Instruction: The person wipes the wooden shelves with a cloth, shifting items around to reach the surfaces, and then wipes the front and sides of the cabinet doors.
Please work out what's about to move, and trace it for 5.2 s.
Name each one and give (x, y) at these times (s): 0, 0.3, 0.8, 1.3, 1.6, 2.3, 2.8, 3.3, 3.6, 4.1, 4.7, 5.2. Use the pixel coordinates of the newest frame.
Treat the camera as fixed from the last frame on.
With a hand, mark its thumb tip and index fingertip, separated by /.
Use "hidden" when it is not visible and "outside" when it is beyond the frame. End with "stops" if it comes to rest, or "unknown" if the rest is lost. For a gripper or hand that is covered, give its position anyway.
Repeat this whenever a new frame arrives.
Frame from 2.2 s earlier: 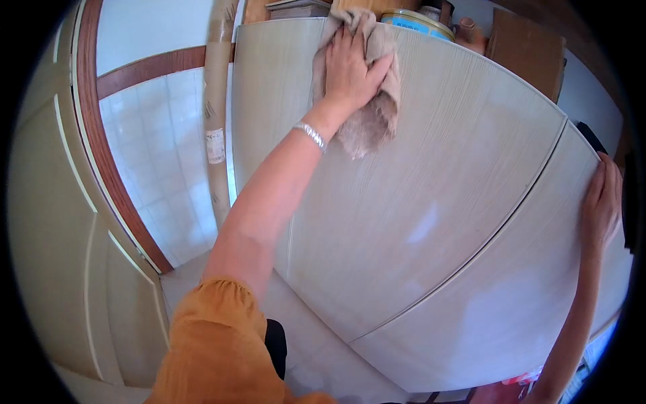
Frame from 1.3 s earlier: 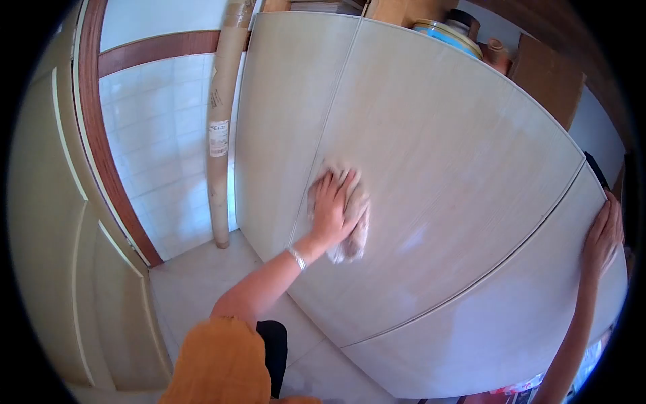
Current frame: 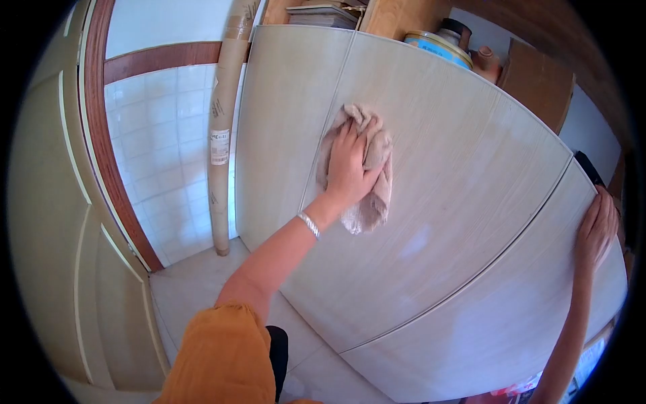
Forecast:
beige cleaning cloth: (359, 170) (358, 160) (363, 183) (415, 173) (398, 262) (418, 248) (477, 196) (526, 225) (507, 202) (369, 104) (308, 64) (278, 57)
left hand: (384, 159)/(375, 123) (380, 146)/(372, 113) (387, 170)/(382, 134) (447, 183)/(455, 134) (410, 283)/(427, 256) (438, 253)/(447, 222) (508, 187)/(513, 136) (543, 233)/(570, 192) (529, 196)/(541, 148) (385, 78)/(372, 49) (322, 42)/(312, 21) (276, 32)/(278, 22)
right hand: (598, 200)/(600, 189) (598, 199)/(600, 189) (597, 196)/(598, 188) (592, 199)/(596, 188) (594, 199)/(596, 189) (594, 199)/(595, 191) (597, 204)/(597, 201) (593, 202)/(596, 199) (592, 206)/(594, 211) (582, 206)/(591, 194) (600, 208)/(609, 201) (600, 202)/(607, 204)

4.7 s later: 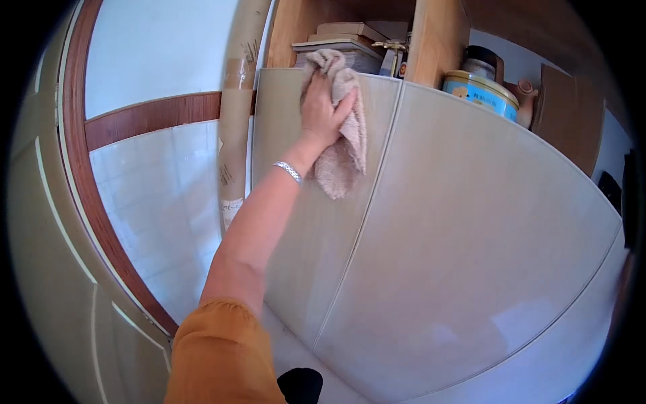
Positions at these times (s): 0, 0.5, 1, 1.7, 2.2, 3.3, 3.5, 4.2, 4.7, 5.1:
beige cleaning cloth: (337, 123) (290, 107) (283, 105) (274, 209) (285, 123) (359, 165) (362, 158) (372, 140) (301, 159) (271, 202)
left hand: (352, 93)/(335, 64) (285, 77)/(286, 63) (278, 64)/(266, 62) (266, 189)/(261, 174) (281, 82)/(268, 81) (392, 179)/(395, 119) (397, 167)/(394, 109) (413, 137)/(407, 78) (303, 126)/(288, 106) (270, 185)/(265, 171)

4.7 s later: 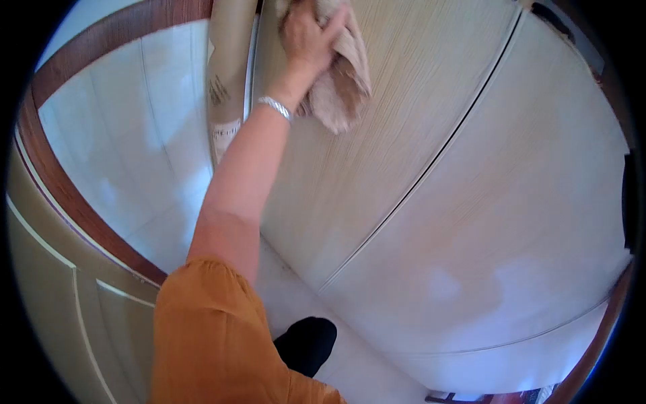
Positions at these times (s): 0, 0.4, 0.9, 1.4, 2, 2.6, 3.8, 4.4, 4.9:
beige cleaning cloth: (331, 63) (277, 122) (275, 203) (316, 148) (341, 162) (322, 197) (351, 223) (474, 134) (376, 222)
left hand: (339, 18)/outside (275, 100)/(270, 82) (263, 180)/(257, 177) (331, 122)/(295, 102) (375, 162)/(352, 116) (341, 188)/(317, 158) (375, 249)/(381, 222) (543, 83)/(541, 25) (406, 245)/(411, 212)

